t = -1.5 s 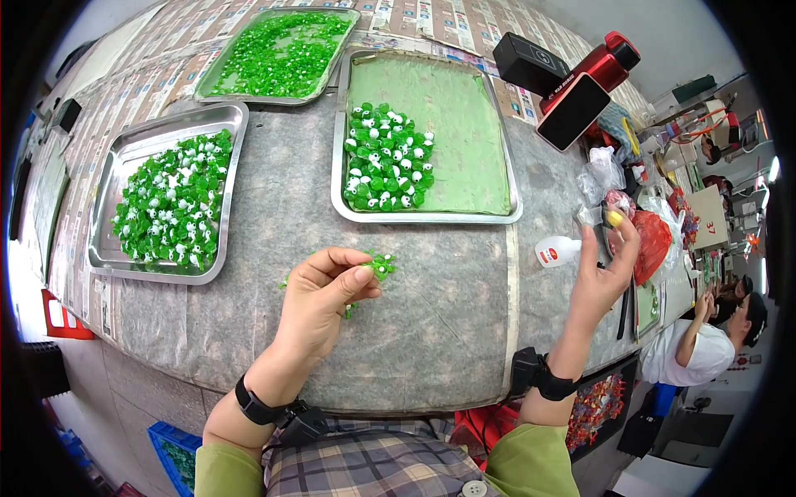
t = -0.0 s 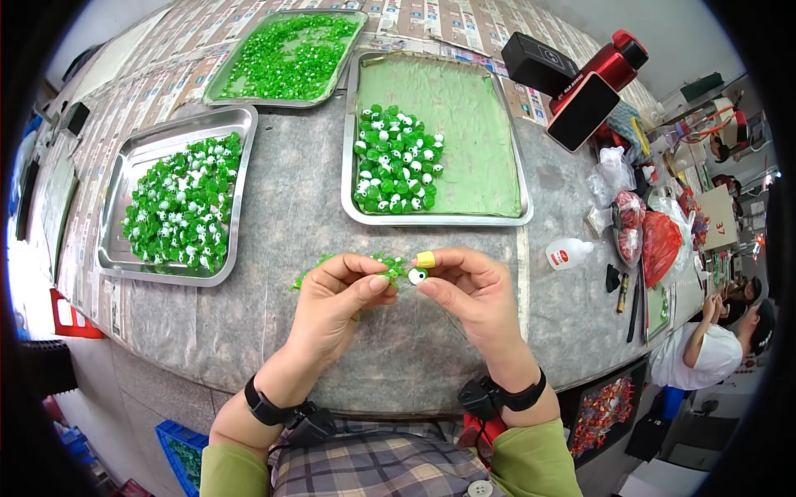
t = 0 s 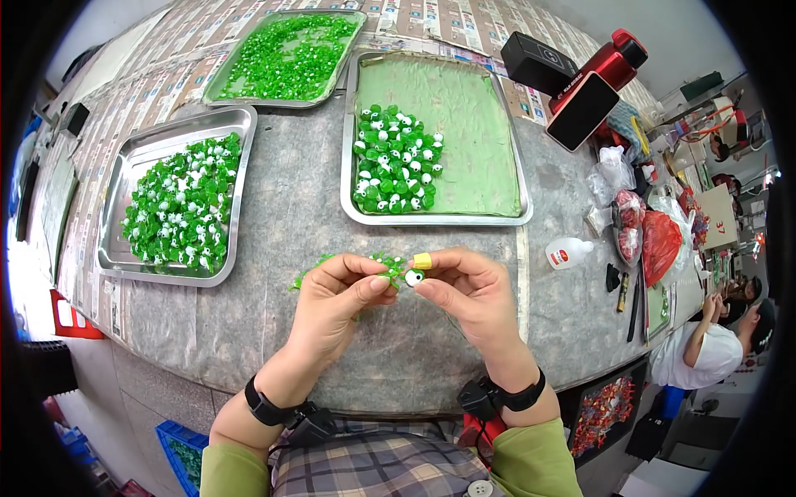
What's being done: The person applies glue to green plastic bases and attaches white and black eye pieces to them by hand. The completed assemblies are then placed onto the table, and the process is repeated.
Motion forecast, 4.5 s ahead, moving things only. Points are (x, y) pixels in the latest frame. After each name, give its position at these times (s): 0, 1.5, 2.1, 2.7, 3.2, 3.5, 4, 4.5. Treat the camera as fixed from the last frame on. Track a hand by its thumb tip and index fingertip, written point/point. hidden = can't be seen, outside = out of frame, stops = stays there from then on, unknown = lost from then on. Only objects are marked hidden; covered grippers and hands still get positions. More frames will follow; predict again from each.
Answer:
small bunch of green plastic bases: hidden (376, 270) (410, 285) stops
green plastic base: hidden hidden hidden (420, 277) (399, 286) (399, 288) (385, 274) (383, 274)
left hand: (377, 278)/(380, 269) (217, 225)/(249, 203) (274, 231)/(305, 223) (380, 286)/(383, 263) (390, 290)/(394, 280) (388, 289)/(392, 279) (372, 272)/(384, 260) (368, 274)/(374, 270)
right hand: (422, 288)/(418, 261) (391, 272)/(389, 257) (443, 262)/(444, 254) (427, 281)/(435, 268) (412, 292)/(416, 281) (431, 286)/(434, 279) (563, 255)/(578, 240) (555, 288)/(568, 236)

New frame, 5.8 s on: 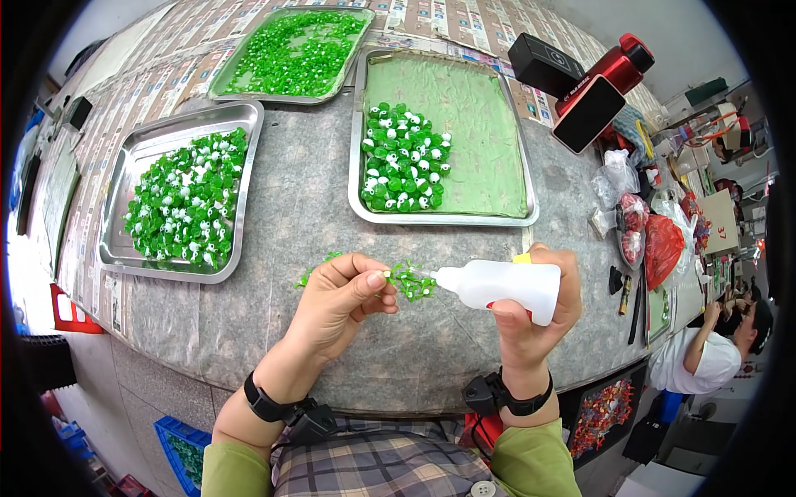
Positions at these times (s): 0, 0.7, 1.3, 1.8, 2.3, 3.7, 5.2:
white plastic glue bottle: (504, 288) (497, 293) (573, 249) (579, 254) stops
green plastic base: (391, 275) (386, 272) (381, 270) (382, 263) (382, 264) (394, 276) (402, 292)
white and black eye piece: hidden hidden hidden hidden (453, 163) (410, 283) (413, 289)
left hand: (376, 273)/(383, 273) (375, 274)/(378, 262) (370, 268)/(370, 258) (366, 262)/(369, 254) (368, 262)/(372, 255) (379, 274)/(383, 265) (400, 299)/(394, 289)
right hand: (479, 313)/(527, 266) (476, 317)/(517, 271) (572, 248)/(586, 230) (470, 177)/(474, 166) (456, 177)/(463, 165) (421, 293)/(418, 271) (427, 290)/(408, 272)

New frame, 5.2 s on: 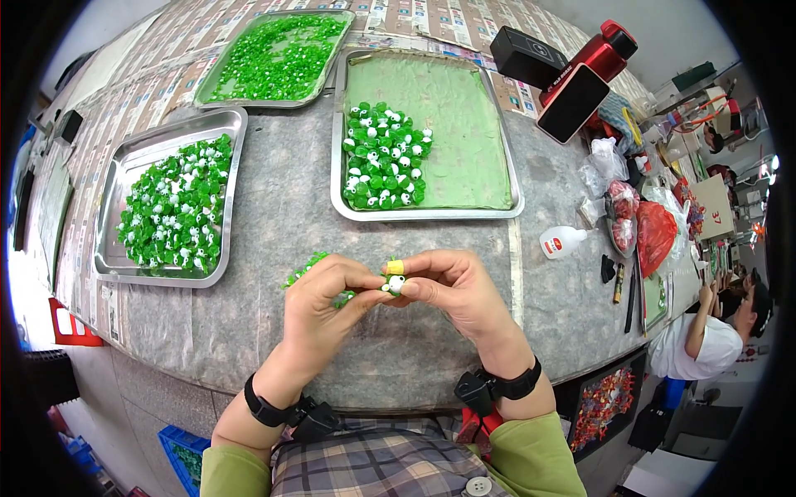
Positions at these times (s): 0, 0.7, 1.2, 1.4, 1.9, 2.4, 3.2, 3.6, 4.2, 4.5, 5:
white plastic glue bottle: (561, 242) (561, 242) (561, 242) (561, 242) (564, 239) (509, 263) (471, 281) (478, 272) (476, 280) (513, 265) (562, 233)
green plastic base: hidden hidden (392, 272) (371, 269) (373, 262) (365, 266) (370, 267) (370, 266) (366, 263) stops
left hand: (384, 294)/(377, 284) (202, 226)/(231, 201) (378, 273)/(387, 260) (365, 268)/(377, 257) (358, 264)/(368, 248) (352, 265)/(359, 259) (354, 265)/(361, 263) (354, 265)/(361, 265) (354, 265)/(357, 254) stops
right hand: (409, 284)/(391, 267) (417, 257)/(423, 250) (408, 279)/(414, 269) (512, 243)/(521, 231) (552, 242)/(565, 227) (511, 288)/(532, 237) (448, 300)/(492, 266) (455, 290)/(495, 259) (458, 294)/(494, 264) (509, 277)/(537, 244) (559, 237)/(570, 216)

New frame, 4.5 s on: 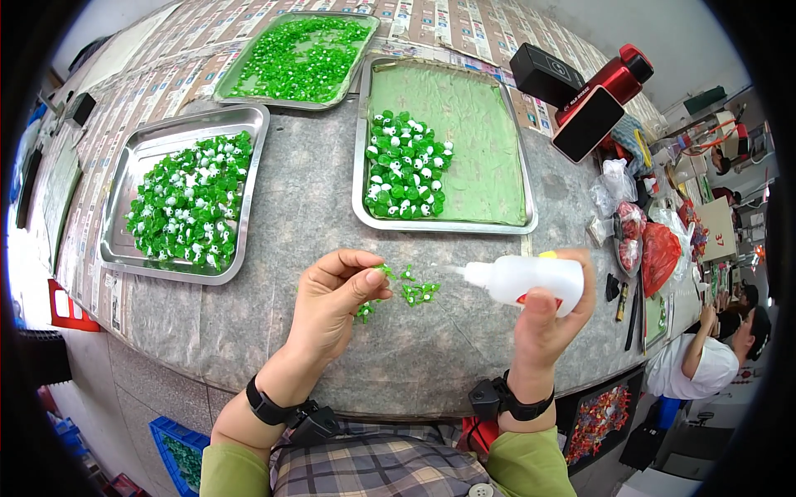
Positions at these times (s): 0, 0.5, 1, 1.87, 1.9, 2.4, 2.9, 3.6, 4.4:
white plastic glue bottle: (531, 281) (570, 251) (569, 258) stops
green plastic base: (386, 271) (382, 268) (380, 264) (398, 284) (398, 284) (405, 298) (402, 285) (403, 292) hidden
white and black eye piece: hidden hidden hidden (407, 273) (406, 273) (414, 289) (415, 284) (412, 288) hidden
left hand: (373, 272)/(376, 261) (370, 268)/(374, 260) (367, 266)/(371, 258) (388, 285)/(390, 276) (388, 284)/(389, 277) (397, 300)/(396, 288) (391, 285)/(388, 280) (396, 297)/(394, 289) (361, 263)/(367, 243)
right hand: (527, 292)/(552, 261) (568, 255)/(579, 234) (455, 206)/(462, 184) (423, 288)/(423, 256) (424, 287)/(423, 257) (426, 292)/(414, 281) (426, 293)/(421, 273) (421, 290)/(407, 274) (413, 274)/(418, 262)

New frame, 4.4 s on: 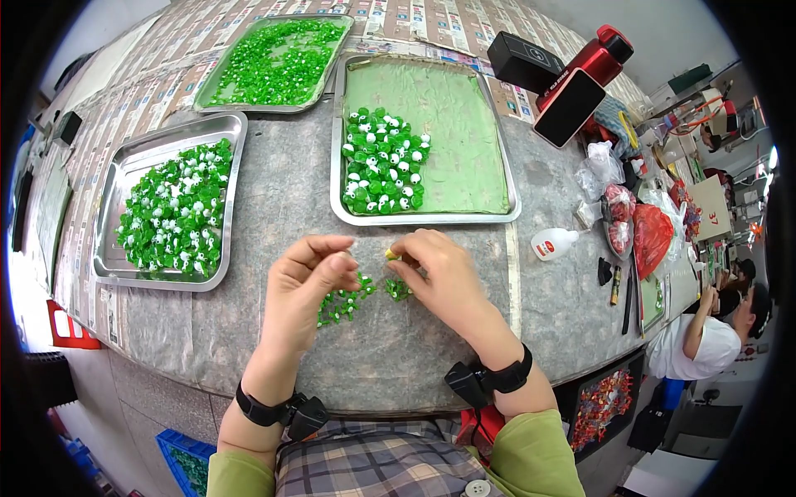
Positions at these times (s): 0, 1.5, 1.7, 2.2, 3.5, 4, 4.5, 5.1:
white plastic glue bottle: (552, 244) (524, 264) (499, 293) (475, 295) (493, 291) (563, 236) (557, 246) (557, 246)
left hand: (340, 260)/(346, 240) (361, 274)/(368, 266) (361, 277)/(365, 270) (363, 279)/(366, 273) (362, 278)/(364, 264) (358, 273)/(361, 262) (352, 271)/(355, 260) (369, 282)/(373, 273)
right hand: (397, 269)/(400, 256) (513, 284)/(546, 241) (476, 327)/(523, 265) (441, 318)/(494, 271) (467, 315)/(510, 270) (556, 237)/(567, 218) (460, 199)/(453, 190) (422, 276)/(415, 252)

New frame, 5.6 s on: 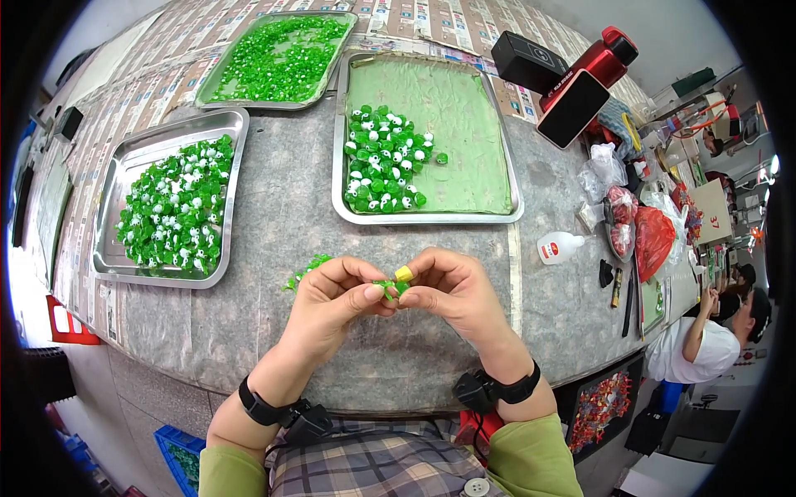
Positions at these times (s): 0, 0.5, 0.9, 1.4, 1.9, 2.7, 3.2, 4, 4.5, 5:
white plastic glue bottle: (558, 247) (558, 247) (558, 247) (558, 247) (558, 247) (558, 247) (558, 247) (579, 231) (501, 289) (475, 291)
green plastic base: hidden hidden hidden hidden hidden (420, 279) (396, 295) (374, 273) stops
left hand: (374, 287)/(377, 278) (364, 274)/(368, 266) (378, 288)/(376, 279) (384, 294)/(382, 288) (387, 297)/(383, 286) (253, 231)/(277, 214) (387, 290)/(398, 287) (360, 271)/(366, 262) (364, 273)/(368, 270) (364, 273)/(368, 271)
right hand: (408, 295)/(400, 277) (410, 288)/(409, 263) (405, 287)/(404, 273) (408, 288)/(398, 273) (408, 283)/(396, 274) (429, 282)/(434, 268) (414, 297)/(417, 282) (568, 238)/(571, 216) (477, 326)/(526, 261) (443, 316)/(496, 271)

